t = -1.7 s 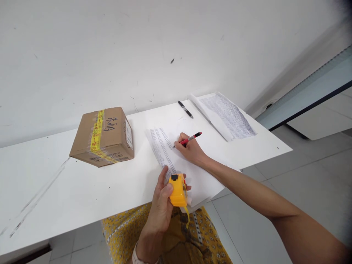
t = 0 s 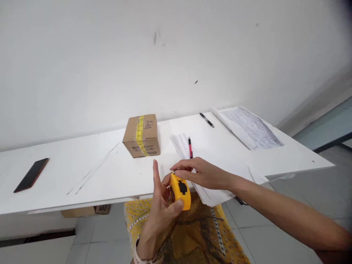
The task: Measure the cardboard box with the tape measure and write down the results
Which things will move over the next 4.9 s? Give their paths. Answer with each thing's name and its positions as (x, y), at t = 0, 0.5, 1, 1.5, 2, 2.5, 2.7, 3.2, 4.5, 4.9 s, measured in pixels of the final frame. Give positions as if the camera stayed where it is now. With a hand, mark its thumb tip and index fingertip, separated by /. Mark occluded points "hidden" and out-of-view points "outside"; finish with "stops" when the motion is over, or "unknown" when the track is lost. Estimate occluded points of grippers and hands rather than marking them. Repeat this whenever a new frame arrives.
yellow tape measure: (180, 192) (150, 189) (136, 178) (136, 180) (135, 167) (98, 153) (99, 136) (112, 132) (109, 134) (102, 151)
left hand: (183, 196)/(153, 161) (148, 193)/(127, 161) (126, 167)/(143, 166) (127, 167)/(142, 164) (129, 158)/(142, 157) (90, 145)/(109, 146) (91, 128)/(105, 131) (109, 129)/(116, 127) (106, 136)/(113, 131) (102, 158)/(105, 146)
right hand: (175, 173)/(170, 174) (143, 160)/(146, 161) (142, 113)/(142, 115) (140, 116)/(144, 120) (141, 115)/(144, 118) (151, 121)/(154, 127) (152, 128)/(157, 132) (147, 133)/(148, 134) (148, 134)/(149, 136) (152, 133)/(157, 136)

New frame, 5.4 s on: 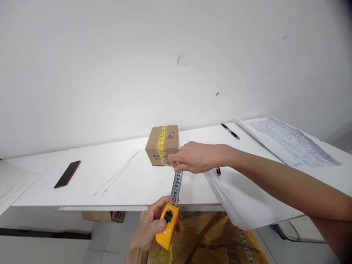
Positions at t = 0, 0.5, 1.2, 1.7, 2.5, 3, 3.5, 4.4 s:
yellow tape measure: (167, 224) (147, 172) (154, 156) (159, 150) (164, 166) (164, 169) (178, 211) (220, 170)
red pen: (218, 171) (218, 171) (218, 171) (218, 171) (218, 171) (218, 171) (218, 171) (218, 157)
cardboard box with yellow tape: (162, 145) (163, 146) (161, 137) (161, 137) (161, 137) (161, 137) (160, 145) (160, 145)
left hand: (164, 224)/(175, 200) (144, 163)/(148, 161) (151, 143)/(155, 144) (156, 139)/(163, 141) (165, 158)/(165, 156) (164, 161)/(165, 159) (178, 205)/(178, 192) (232, 174)/(217, 150)
right hand: (175, 167)/(178, 168) (174, 159)/(171, 139) (164, 120)/(162, 124) (165, 121)/(156, 117) (166, 120)/(156, 121) (166, 121)/(157, 118) (181, 152)/(170, 149) (226, 151)/(216, 149)

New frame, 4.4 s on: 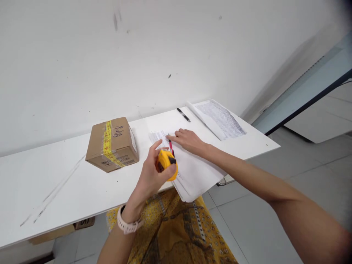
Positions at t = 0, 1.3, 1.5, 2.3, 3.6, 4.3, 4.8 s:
yellow tape measure: (167, 164) (163, 180) (163, 180) (163, 181) (163, 180) (162, 180) (156, 197)
red pen: (171, 147) (186, 139) (185, 139) (184, 139) (183, 137) (187, 136) (127, 175)
left hand: (176, 167)/(165, 144) (168, 174)/(172, 166) (168, 174)/(172, 166) (168, 174)/(173, 166) (168, 174)/(172, 165) (167, 174)/(172, 166) (161, 202)/(148, 164)
right hand: (177, 140)/(169, 139) (175, 145)/(181, 148) (175, 144)/(181, 148) (176, 145)/(181, 148) (177, 144)/(182, 147) (180, 140)/(181, 142) (164, 163)/(162, 170)

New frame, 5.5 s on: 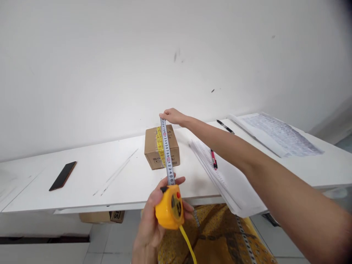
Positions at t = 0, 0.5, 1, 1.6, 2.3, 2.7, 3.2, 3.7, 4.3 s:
yellow tape measure: (170, 208) (172, 198) (173, 195) (123, 188) (113, 144) (134, 140) (131, 147) stops
left hand: (162, 189)/(177, 178) (162, 180)/(172, 173) (165, 179)/(172, 171) (108, 180)/(128, 167) (116, 144)/(115, 141) (130, 137)/(135, 138) (128, 148)/(133, 145) stops
right hand: (160, 116)/(166, 120) (157, 126)/(160, 129) (158, 126)/(161, 129) (181, 124)/(184, 128) (187, 132)/(193, 136) (174, 144)/(177, 147) (172, 142)/(173, 145) (173, 142)/(175, 146) (173, 143)/(177, 147)

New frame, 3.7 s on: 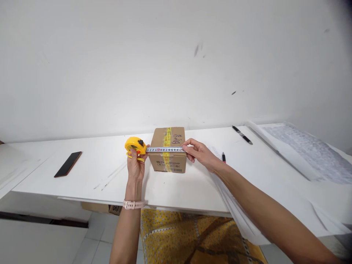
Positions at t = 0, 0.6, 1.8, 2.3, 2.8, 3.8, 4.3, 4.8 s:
yellow tape measure: (136, 147) (136, 147) (166, 216) (162, 226) (143, 166) (163, 156) (168, 160) (168, 159)
cardboard box with yellow tape: (168, 150) (168, 150) (168, 150) (168, 150) (164, 147) (165, 132) stops
left hand: (133, 148)/(138, 145) (133, 148)/(138, 144) (152, 218)/(162, 200) (154, 240)/(164, 198) (138, 160)/(141, 151) (170, 150)/(165, 141) (174, 155)/(164, 149) (173, 156)/(167, 149)
right hand: (182, 146)/(184, 150) (182, 146)/(186, 151) (206, 167)/(216, 170) (190, 154)/(186, 153) (177, 158)/(173, 136) (171, 119)/(163, 112) (171, 118)/(161, 116) (171, 118)/(161, 116)

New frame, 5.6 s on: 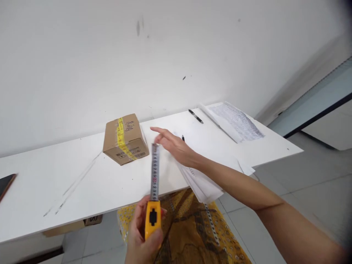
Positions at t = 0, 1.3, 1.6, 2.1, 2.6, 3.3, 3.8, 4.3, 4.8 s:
yellow tape measure: (153, 221) (155, 159) stops
red pen: (183, 139) (209, 128) (205, 135) (204, 140) stops
left hand: (158, 224)/(150, 198) (159, 163)/(156, 151) (185, 160)/(184, 154) (204, 179)/(195, 159) (204, 185)/(195, 159) stops
right hand: (160, 143)/(150, 136) (195, 136)/(196, 138) (191, 141)/(192, 142) (190, 145)/(196, 147) stops

